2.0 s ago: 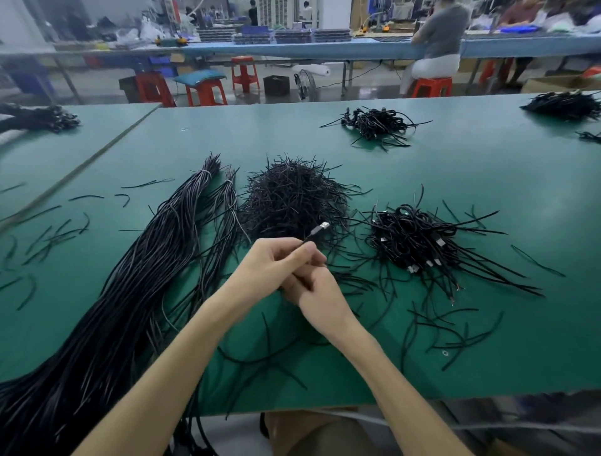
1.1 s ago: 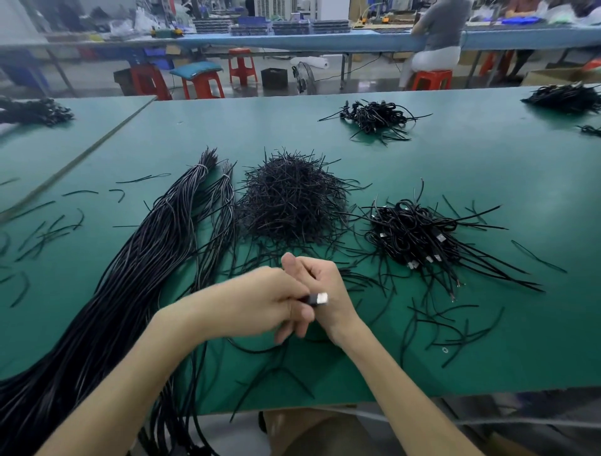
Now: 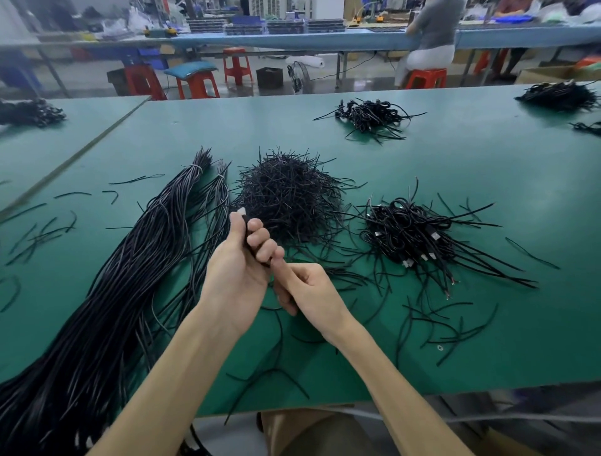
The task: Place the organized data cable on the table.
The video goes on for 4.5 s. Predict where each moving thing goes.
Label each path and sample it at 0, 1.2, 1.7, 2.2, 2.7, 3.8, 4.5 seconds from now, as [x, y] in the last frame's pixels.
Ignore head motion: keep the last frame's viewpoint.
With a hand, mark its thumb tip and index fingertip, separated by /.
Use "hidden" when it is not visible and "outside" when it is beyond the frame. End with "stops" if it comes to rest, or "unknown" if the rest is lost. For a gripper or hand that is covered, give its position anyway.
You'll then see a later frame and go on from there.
black USB data cable: [254, 248] [259, 268] [247, 258] [263, 291] [275, 261] [243, 299] [236, 255]
left hand: [238, 209]/[257, 226] [270, 279]/[259, 288] [238, 226]/[269, 235] [254, 278]/[211, 318] [257, 252]/[268, 262] [245, 266]/[215, 313] [210, 227]/[214, 232]
right hand: [272, 255]/[289, 297] [269, 267]/[271, 283] [262, 266]/[264, 299] [288, 246]/[285, 297] [294, 242]/[280, 288] [270, 256]/[276, 296] [265, 281]/[264, 278]

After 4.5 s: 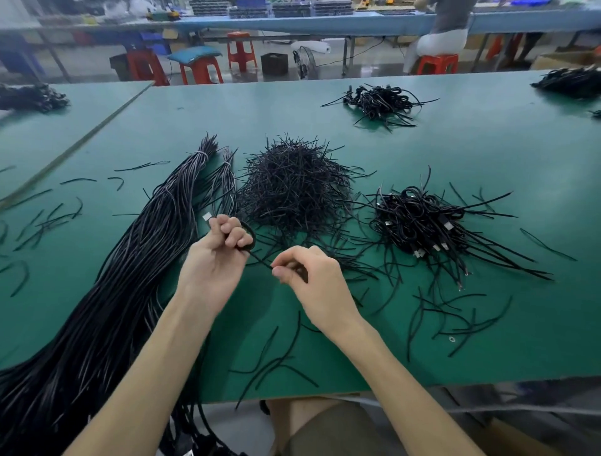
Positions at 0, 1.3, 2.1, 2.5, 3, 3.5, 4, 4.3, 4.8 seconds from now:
black USB data cable: [246, 244] [283, 240] [283, 250] [282, 250] [283, 258] [287, 261] [249, 202] [258, 209] [263, 210]
left hand: [220, 215]/[224, 221] [276, 235]/[286, 238] [276, 241]/[268, 244] [273, 240]/[268, 242] [286, 242]/[280, 255] [292, 245]/[277, 266] [235, 201]/[245, 227] [246, 206]/[256, 230] [250, 207]/[258, 233]
right hand: [276, 271]/[274, 268] [294, 256]/[296, 222] [307, 274]/[293, 239] [303, 274]/[292, 251] [305, 273]/[292, 269] [298, 266]/[293, 257] [329, 221]/[318, 222] [303, 216]/[295, 219] [278, 264]/[279, 259]

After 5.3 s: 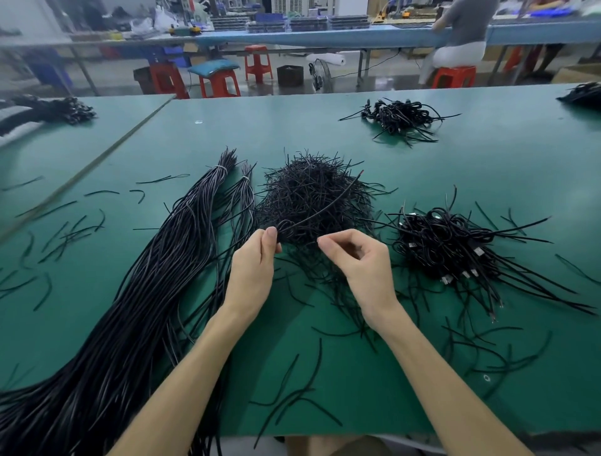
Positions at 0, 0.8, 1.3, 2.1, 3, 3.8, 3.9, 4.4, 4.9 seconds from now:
black USB data cable: [283, 231] [287, 231] [295, 235] [292, 240] [303, 257] [296, 251] [296, 249] [295, 247] [310, 239]
black twist tie: [314, 244] [294, 242] [294, 245] [288, 255] hidden hidden hidden hidden hidden
left hand: [270, 227]/[279, 254] [273, 230]/[279, 256] [281, 233]/[283, 264] [277, 232]/[277, 263] [289, 240]/[307, 269] [281, 239]/[272, 269] [280, 238]/[270, 268] [289, 240]/[281, 269] [297, 241]/[301, 266]
right hand: [320, 241]/[320, 242] [310, 249]/[300, 249] [306, 249]/[296, 249] [297, 260]/[293, 262] [283, 269]/[282, 238] [284, 267]/[294, 262] [283, 264]/[289, 259] [291, 261]/[298, 265] [308, 251]/[316, 262]

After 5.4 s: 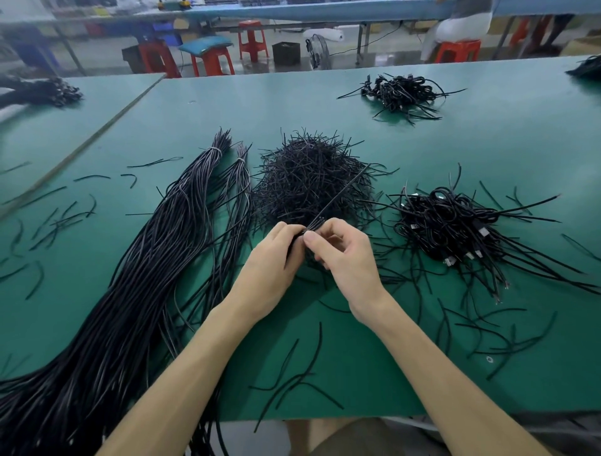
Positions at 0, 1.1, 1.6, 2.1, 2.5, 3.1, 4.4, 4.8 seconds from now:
black USB data cable: [305, 231] [299, 231] [290, 245] [306, 229] [302, 221] [302, 226] [297, 231] [287, 238]
left hand: [302, 238]/[305, 233] [310, 246]/[308, 222] [313, 254]/[311, 218] [307, 237]/[292, 246] [291, 214]/[278, 263] [284, 219]/[295, 220] [292, 218]/[304, 226] [284, 213]/[296, 231]
right hand: [307, 236]/[313, 247] [312, 233]/[317, 241] [300, 250]/[312, 255] [301, 248]/[299, 246] [294, 245]/[298, 249] [309, 235]/[315, 241] [304, 239]/[306, 245] [291, 248]/[299, 254]

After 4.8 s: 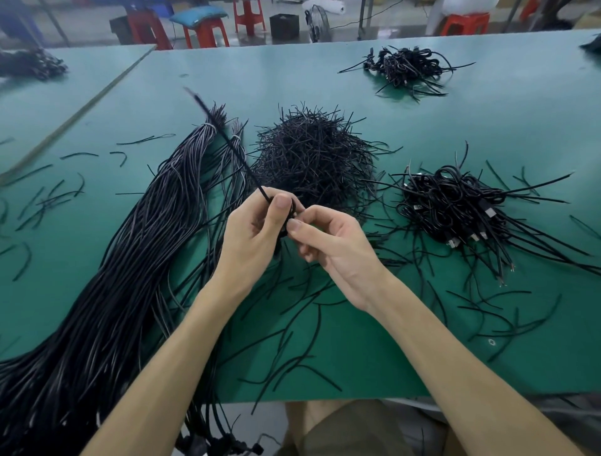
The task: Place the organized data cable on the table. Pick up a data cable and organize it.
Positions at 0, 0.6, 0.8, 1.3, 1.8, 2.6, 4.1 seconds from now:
black USB data cable: [285, 216] [277, 237] [276, 239] [279, 237] [270, 211] [460, 187] [434, 226]
left hand: [281, 189]/[294, 210] [283, 190]/[261, 231] [285, 191]/[268, 236] [295, 199]/[293, 229] [277, 192]/[278, 194] [443, 169]/[444, 193] [256, 203]/[240, 215]
right hand: [289, 227]/[297, 234] [288, 228]/[297, 237] [291, 228]/[305, 239] [302, 221]/[308, 232] [301, 218]/[302, 214] [302, 225]/[301, 228] [300, 230]/[298, 230]

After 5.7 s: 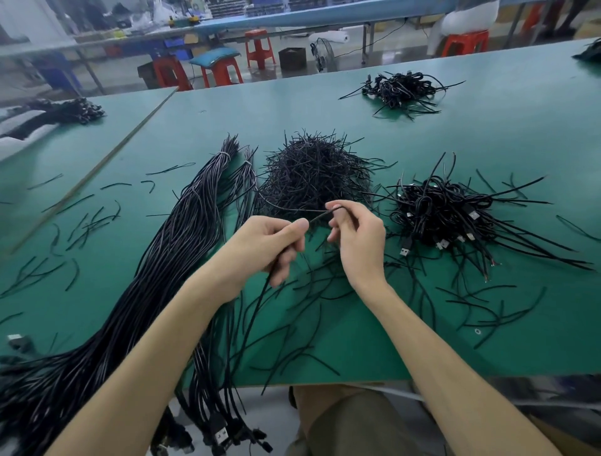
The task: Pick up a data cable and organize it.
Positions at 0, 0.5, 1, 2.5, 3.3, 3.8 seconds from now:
black USB data cable: [315, 219] [303, 256] [313, 211] [296, 199] [283, 239] [302, 229]
left hand: [306, 222]/[298, 251] [331, 231]/[341, 253] [339, 166]/[365, 175] [251, 188]/[274, 179] [251, 196]/[258, 229] [305, 231]/[313, 234]
right hand: [341, 209]/[327, 207] [340, 208]/[326, 211] [350, 205]/[333, 218] [316, 214]/[307, 216] [306, 226]/[311, 229] [317, 211]/[317, 234]

